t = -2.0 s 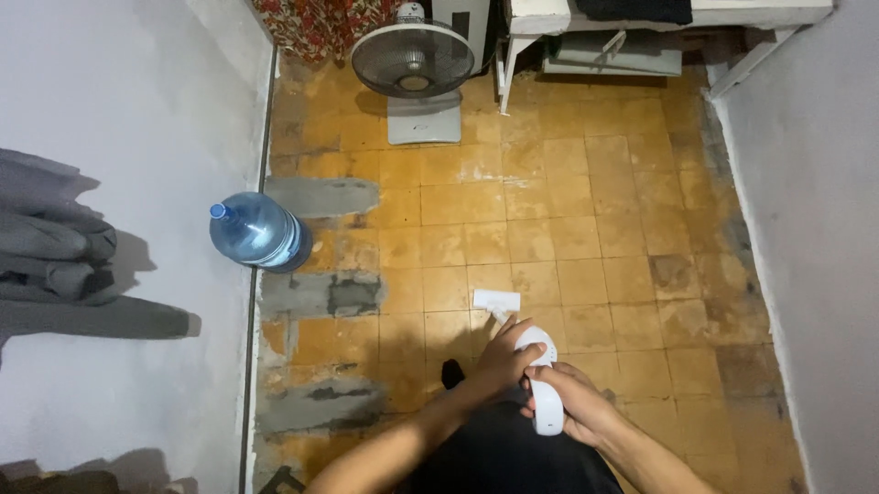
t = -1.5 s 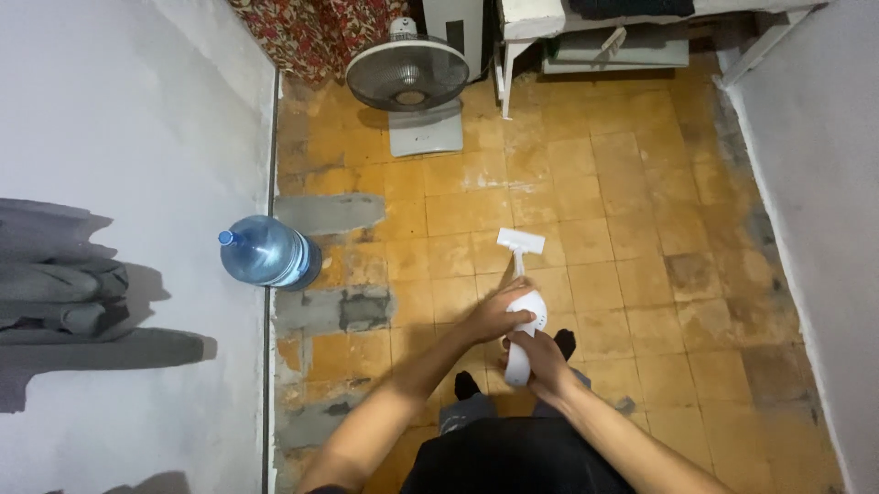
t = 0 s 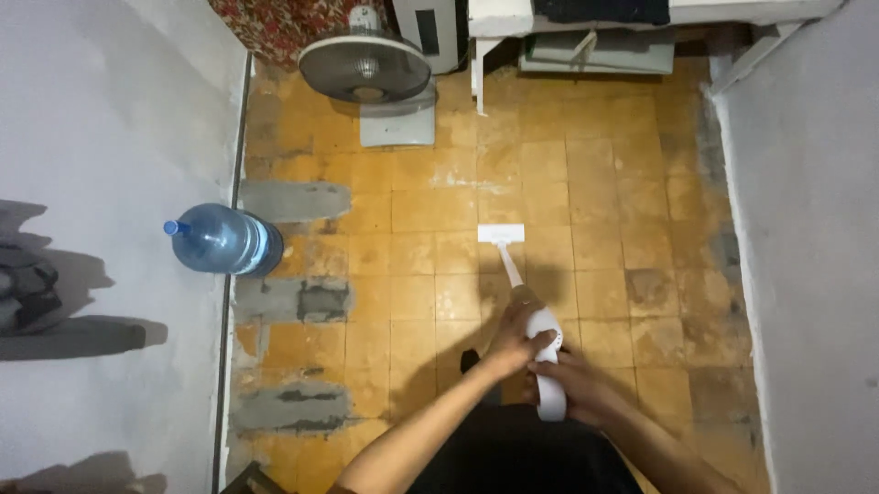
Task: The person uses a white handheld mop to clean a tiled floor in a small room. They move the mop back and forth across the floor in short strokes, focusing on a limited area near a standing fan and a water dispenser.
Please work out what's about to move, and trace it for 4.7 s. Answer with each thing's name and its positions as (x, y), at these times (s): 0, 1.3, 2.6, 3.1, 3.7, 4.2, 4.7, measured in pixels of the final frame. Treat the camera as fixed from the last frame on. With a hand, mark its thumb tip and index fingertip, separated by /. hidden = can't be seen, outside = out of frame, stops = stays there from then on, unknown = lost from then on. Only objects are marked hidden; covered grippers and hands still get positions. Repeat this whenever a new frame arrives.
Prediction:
white stick vacuum mop: (529, 305) (512, 245) (539, 356) (516, 273) (506, 238) (515, 349) (515, 374)
left hand: (554, 335)/(544, 306) (531, 281)/(523, 252) (554, 362)/(548, 338) (540, 311)/(527, 275) (528, 277)/(514, 243) (536, 373)/(529, 337) (528, 387)/(528, 357)
right hand: (528, 365)/(530, 363) (503, 308)/(506, 301) (543, 394)/(543, 395) (513, 339)/(513, 331) (507, 300)/(507, 298) (521, 395)/(521, 401) (510, 407)/(509, 419)

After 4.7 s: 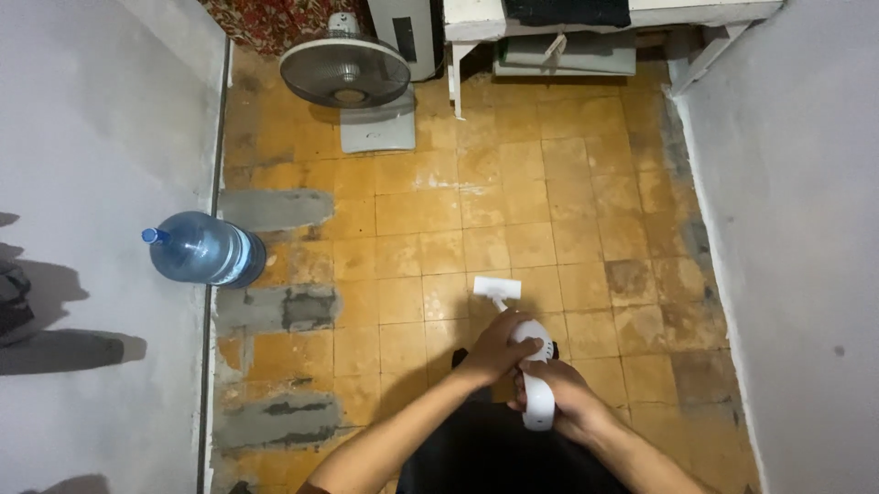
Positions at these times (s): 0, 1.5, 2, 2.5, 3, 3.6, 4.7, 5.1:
white stick vacuum mop: (523, 332) (620, 211) (654, 310) (638, 283) (587, 219) (614, 246) (619, 264) (588, 220)
left hand: (536, 343)/(534, 319) (650, 241)/(638, 214) (677, 317)/(664, 296) (663, 301)/(653, 275) (607, 255)/(596, 231) (635, 268)/(623, 244) (635, 287)/(623, 260) (610, 250)/(594, 229)
right hand: (521, 361)/(521, 373) (623, 271)/(624, 278) (669, 348)/(661, 355) (650, 337)/(643, 335) (588, 280)/(589, 278) (621, 298)/(618, 298) (629, 318)/(627, 314) (588, 279)/(584, 275)

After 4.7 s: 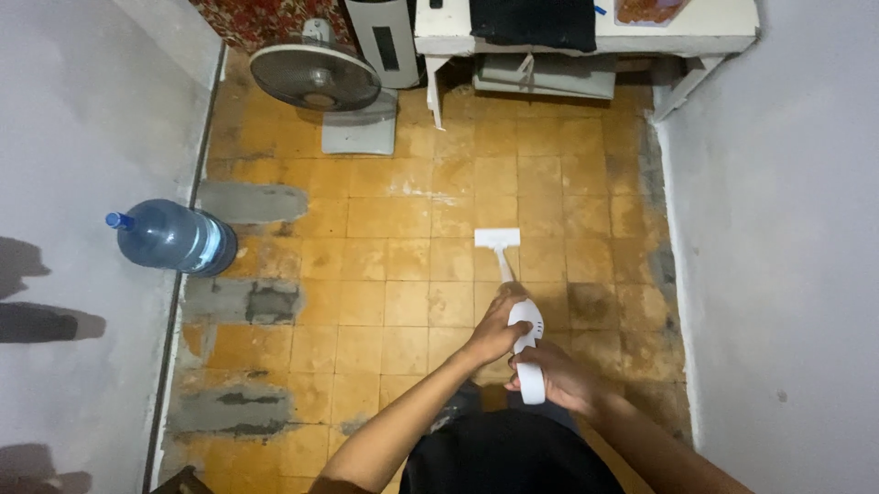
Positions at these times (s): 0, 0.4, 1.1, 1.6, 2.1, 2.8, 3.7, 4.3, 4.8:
white stick vacuum mop: (516, 302) (508, 252) (522, 333) (527, 354) (516, 277) (516, 270) (519, 363) (544, 260) (582, 186)
left hand: (529, 326)/(527, 297) (524, 285)/(515, 261) (539, 339)/(531, 321) (543, 358)/(536, 331) (533, 296)/(526, 271) (529, 301)/(524, 276) (534, 367)/(532, 358) (541, 288)/(550, 257) (596, 221)/(586, 196)
right hand: (512, 358)/(514, 353) (500, 312)/(501, 306) (526, 366)/(518, 377) (532, 389)/(526, 394) (508, 317)/(506, 322) (512, 327)/(510, 335) (526, 389)/(519, 387) (519, 303)/(512, 305) (575, 241)/(577, 245)

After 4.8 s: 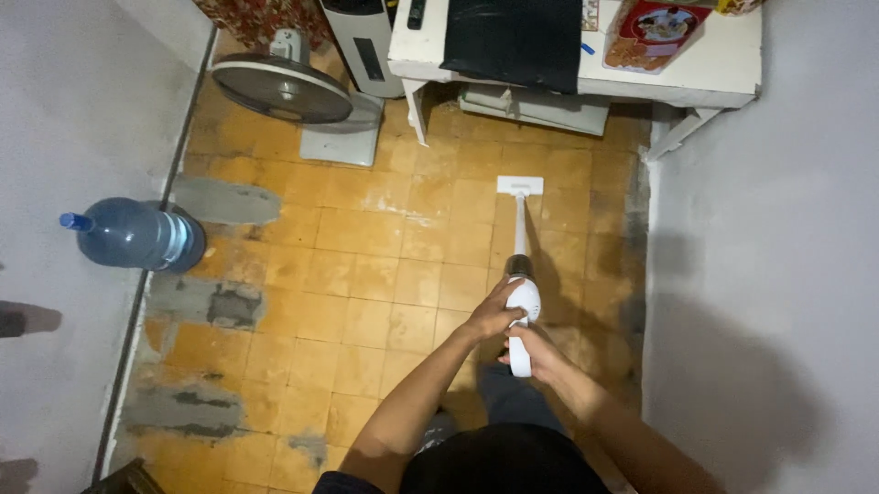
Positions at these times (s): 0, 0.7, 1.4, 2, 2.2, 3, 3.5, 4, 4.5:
white stick vacuum mop: (519, 270) (526, 428) (537, 478) (534, 331) (535, 334) outside (558, 462) (532, 346) (547, 427)
left hand: (526, 314)/(524, 280) (538, 465)/(536, 418) outside/(541, 451) (549, 386)/(534, 340) (555, 392)/(538, 346) outside outside/(573, 455) (549, 401)/(539, 356) (565, 479)/(565, 434)
right hand: (503, 330)/(507, 331) (526, 486)/(518, 481) outside (518, 400)/(524, 389) (520, 402)/(525, 393) outside outside (517, 421)/(522, 409) (551, 491)/(542, 480)

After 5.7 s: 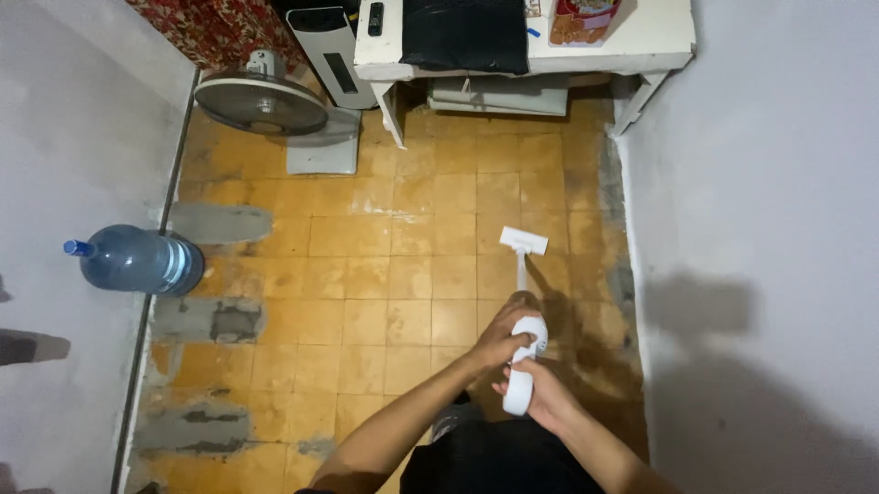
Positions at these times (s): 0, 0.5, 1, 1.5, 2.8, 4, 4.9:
white stick vacuum mop: (523, 310) (566, 219) (582, 312) (603, 431) (600, 323) (619, 390) (619, 374)
left hand: (532, 341)/(541, 315) (583, 248)/(570, 227) (600, 343)/(587, 317) (617, 450)/(603, 413) (631, 362)/(607, 326) (648, 425)/(638, 390) (654, 418)/(634, 379)
right hand: (513, 366)/(509, 362) (562, 281)/(561, 280) (581, 380)/(577, 380) outside/(606, 486) (597, 389)/(598, 386) (633, 458)/(621, 442) (629, 436)/(624, 444)

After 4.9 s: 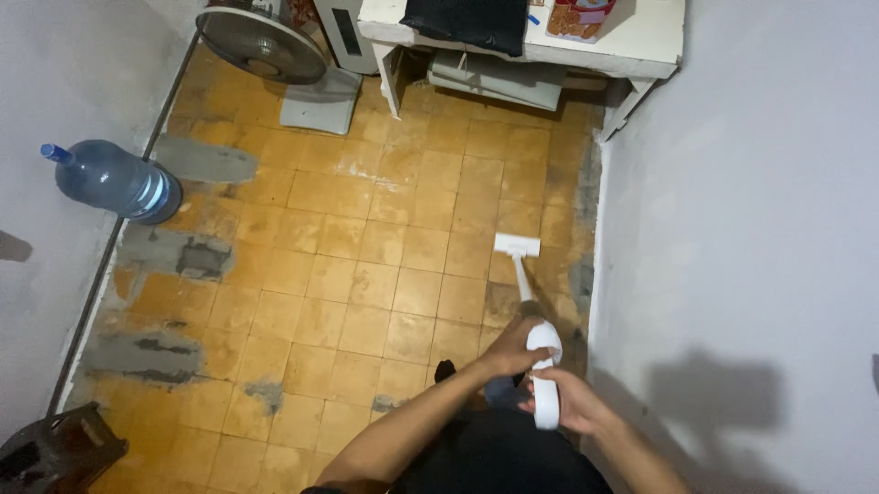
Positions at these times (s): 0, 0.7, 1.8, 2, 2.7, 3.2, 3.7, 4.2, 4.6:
white stick vacuum mop: (534, 317) (532, 340) (528, 309) (528, 342) (527, 318) (509, 226) (471, 233) (420, 316) (424, 321)
left hand: (553, 351)/(546, 323) (552, 369)/(551, 344) (545, 349)/(538, 316) (549, 367)/(543, 340) (544, 357)/(528, 321) (529, 265)/(505, 237) (490, 267)/(476, 240) (426, 340)/(433, 313) (435, 340)/(440, 312)
right hand: (534, 374)/(529, 382) (529, 403)/(533, 389) (520, 377)/(521, 374) (532, 397)/(528, 388) (535, 394)/(530, 379) (522, 286)/(521, 265) (467, 296)/(476, 294) (424, 375)/(424, 377) (433, 375)/(433, 374)

